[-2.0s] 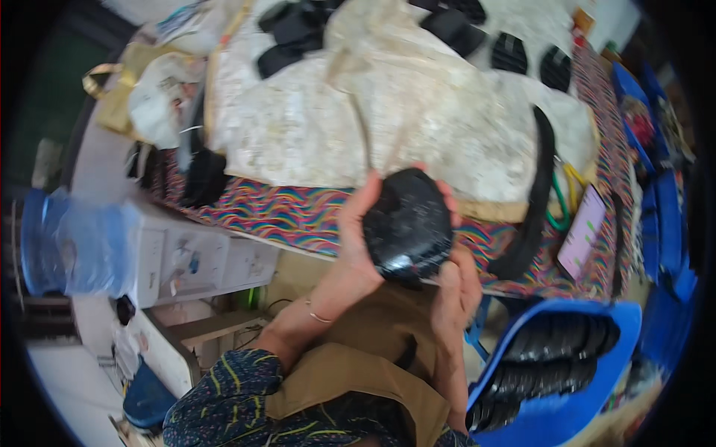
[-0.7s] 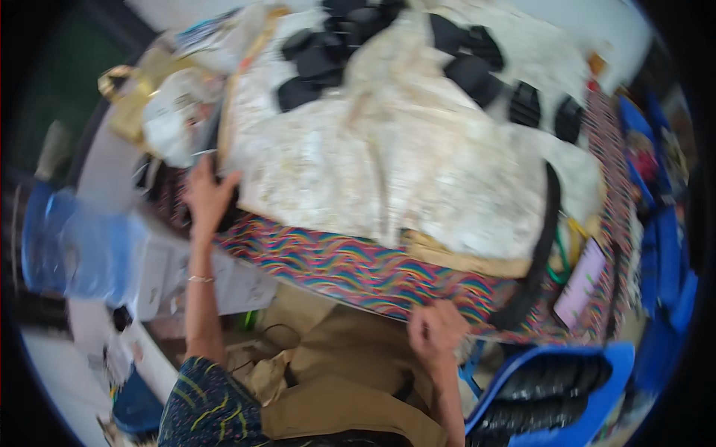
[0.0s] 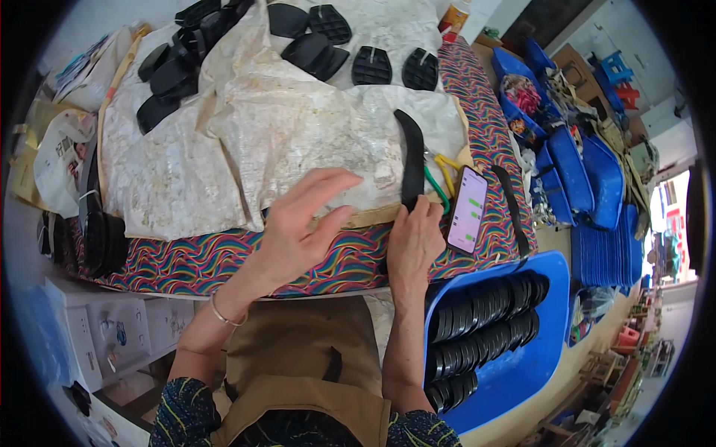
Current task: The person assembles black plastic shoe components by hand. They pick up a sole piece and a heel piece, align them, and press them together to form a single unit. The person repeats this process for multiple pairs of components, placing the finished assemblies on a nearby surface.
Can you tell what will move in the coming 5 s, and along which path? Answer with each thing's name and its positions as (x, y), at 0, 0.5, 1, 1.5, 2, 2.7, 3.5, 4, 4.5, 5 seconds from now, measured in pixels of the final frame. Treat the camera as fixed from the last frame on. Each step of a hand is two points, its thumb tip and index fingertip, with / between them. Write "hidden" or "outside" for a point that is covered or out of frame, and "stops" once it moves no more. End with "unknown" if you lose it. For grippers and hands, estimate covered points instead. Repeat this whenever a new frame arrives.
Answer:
black plastic heel block with grid underside: hidden hidden hidden hidden hidden (176, 53) (176, 53) (178, 51) (174, 52) (142, 61)
curved black wrapping strip: (411, 196) (413, 195) (409, 191) (412, 186) (419, 188) (375, 209) (291, 249) (220, 199) (231, 203) (230, 202)
curved black wrapping strip: hidden hidden hidden (411, 183) (410, 198) (419, 189) (408, 193) stops
left hand: (342, 210)/(355, 181) (387, 198)/(406, 184) (384, 203)/(402, 193) (390, 202)/(402, 193) (395, 202)/(406, 184) (417, 204)/(412, 196) (294, 260)/(302, 251) (175, 52)/(169, 55) (175, 51)/(175, 48) (138, 73)/(139, 62)
right hand: (405, 208)/(419, 204) (408, 211)/(413, 210) (415, 206)/(423, 201) (415, 200)/(425, 196) (422, 201)/(424, 199) (586, 299)/(574, 288) (297, 189)/(281, 189) (223, 160)/(214, 162) (236, 167)/(232, 166) (234, 166)/(233, 163)

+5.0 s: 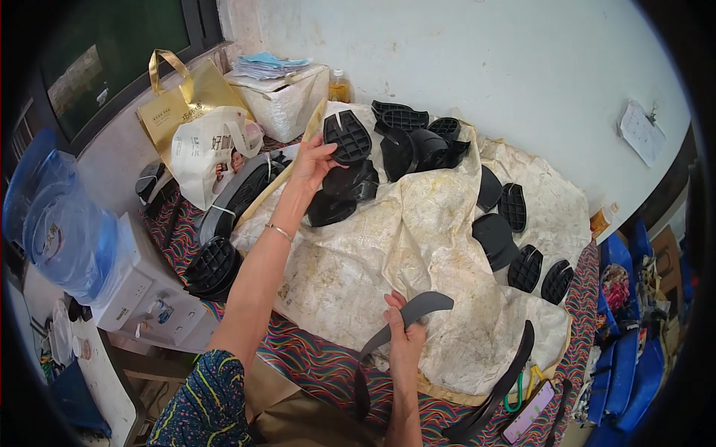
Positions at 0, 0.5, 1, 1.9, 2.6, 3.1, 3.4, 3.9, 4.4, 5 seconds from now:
black plastic heel block with grid underside: (347, 137) (344, 161) (331, 248) (383, 326) (389, 413) (390, 424) (396, 423) (400, 422) (401, 421) (394, 425)
curved black wrapping strip: (378, 341) (375, 342) (393, 348) (430, 404) (446, 446) (425, 429) (428, 422) (431, 420) (430, 418) (432, 427)
left hand: (337, 146)/(340, 131) (333, 171)/(332, 145) (302, 267)/(318, 205) (366, 333)/(388, 308) (388, 411)/(397, 384) (396, 422)/(405, 401) (405, 419)/(412, 401) (406, 417)/(416, 402) (408, 415)/(417, 402) (402, 419)/(414, 406)
right hand: (393, 309)/(389, 301) (393, 309)/(392, 297) (424, 315)/(408, 303) (436, 376)/(427, 367) (454, 429)/(448, 421) (424, 424)/(425, 421) (424, 425)/(427, 410) (424, 426)/(432, 407) (424, 426)/(433, 408) (430, 431)/(433, 417)

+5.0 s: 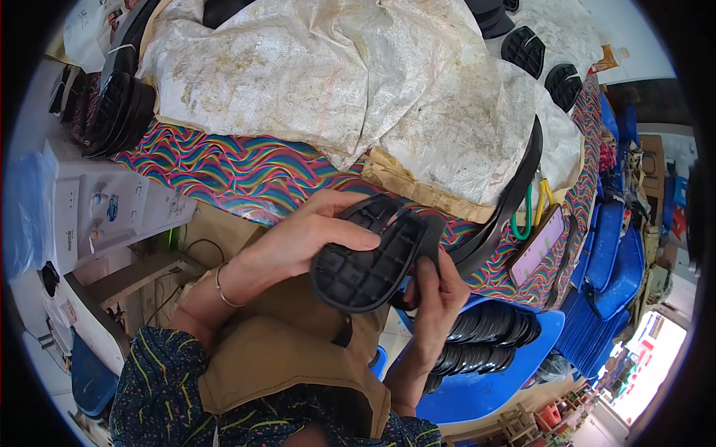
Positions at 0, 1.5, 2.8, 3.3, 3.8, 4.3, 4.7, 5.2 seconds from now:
black plastic heel block with grid underside: (367, 255) (387, 270) (413, 260) (336, 247) (323, 245) (346, 256) (346, 260) (350, 250)
curved black wrapping strip: (423, 255) (426, 259) (451, 265) (362, 260) (347, 252) (374, 283) (369, 294) (376, 285)
left hand: (376, 243)/(393, 220) (391, 258)/(401, 232) (395, 294)/(412, 218) (331, 257)/(329, 226) (289, 222)/(298, 178) (344, 275)/(359, 237) (340, 287)/(355, 249) (330, 284)/(337, 242)
right hand: (422, 262)/(422, 238) (423, 271)/(425, 247) (432, 283)/(444, 258) (391, 272)/(388, 249) (383, 268)/(385, 247) (386, 293)/(405, 252) (380, 303)/(380, 304) (383, 296)/(395, 289)

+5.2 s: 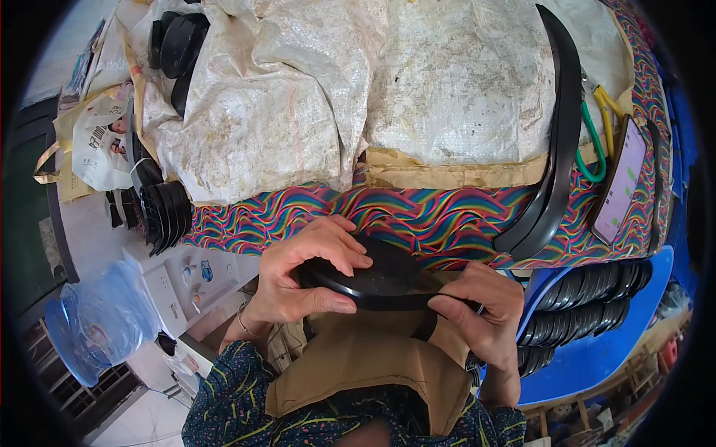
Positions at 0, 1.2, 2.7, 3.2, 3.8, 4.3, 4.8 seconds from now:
black plastic heel block with grid underside: (369, 274) (378, 277) (333, 353) (363, 302) (453, 260) (472, 269) (442, 266)
curved black wrapping strip: (412, 301) (411, 281) (396, 324) (399, 236) (464, 190) (487, 212) (453, 212)
left hand: (356, 312)/(349, 271) (366, 306)/(394, 262) (346, 343)/(333, 302) (370, 284)/(349, 219) (447, 263)/(447, 203) (450, 282)/(461, 227) (444, 279)/(438, 226)
right hand: (429, 306)/(442, 296) (428, 269)/(428, 267) (455, 348)/(463, 332) (439, 304)/(445, 297) (503, 258)/(476, 232) (468, 282)/(471, 242) (481, 282)/(468, 244)

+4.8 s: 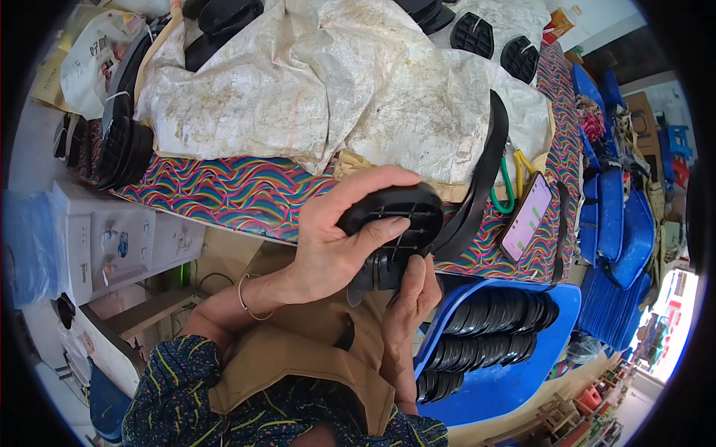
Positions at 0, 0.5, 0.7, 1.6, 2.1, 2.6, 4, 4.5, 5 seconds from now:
black plastic heel block with grid underside: (394, 235) (389, 247) (397, 246) (434, 241) (421, 249) (394, 239) (386, 243) (386, 201) (391, 204)
curved black wrapping strip: (408, 194) (401, 207) (410, 199) (456, 201) (443, 210) (421, 203) (409, 203) (409, 157) (414, 163)
left hand: (403, 230)/(409, 186) (400, 232)/(410, 190) (413, 242)/(420, 172) (397, 240)/(398, 204) (404, 227)/(404, 198) (395, 240)/(413, 196) (388, 234)/(403, 181) (383, 195)/(374, 137) (384, 204)/(376, 154)
right hand: (419, 257)/(405, 236) (424, 244)/(422, 231) (434, 241)/(425, 231) (469, 249)/(464, 223) (456, 253)/(450, 232) (445, 257)/(430, 233) (433, 234)/(430, 206) (402, 253)/(394, 219) (411, 235)/(399, 261)

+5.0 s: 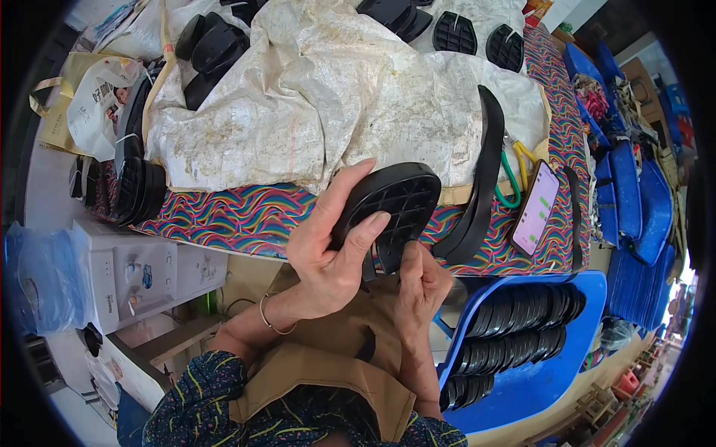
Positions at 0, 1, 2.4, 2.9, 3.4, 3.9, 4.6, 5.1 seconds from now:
black plastic heel block with grid underside: (388, 215) (401, 254) (369, 237) (395, 239) (386, 221) (436, 238) (398, 231) (390, 222)
curved black wrapping strip: (405, 172) (422, 216) (372, 242) (404, 239) (397, 222) (440, 269) (405, 230) (390, 219)
left hand: (379, 216)/(365, 168) (374, 238)/(394, 214) (357, 247)/(365, 196) (379, 245)/(385, 216) (370, 228)/(365, 209) (367, 212)/(359, 192) (364, 247)/(388, 210) (377, 241)/(398, 226)
right hand: (413, 242)/(406, 269) (445, 224)/(443, 217) (376, 261)/(378, 226) (395, 250)/(409, 220) (399, 238)/(409, 213) (475, 229)/(464, 206) (395, 236)/(416, 234) (411, 215)/(415, 232)

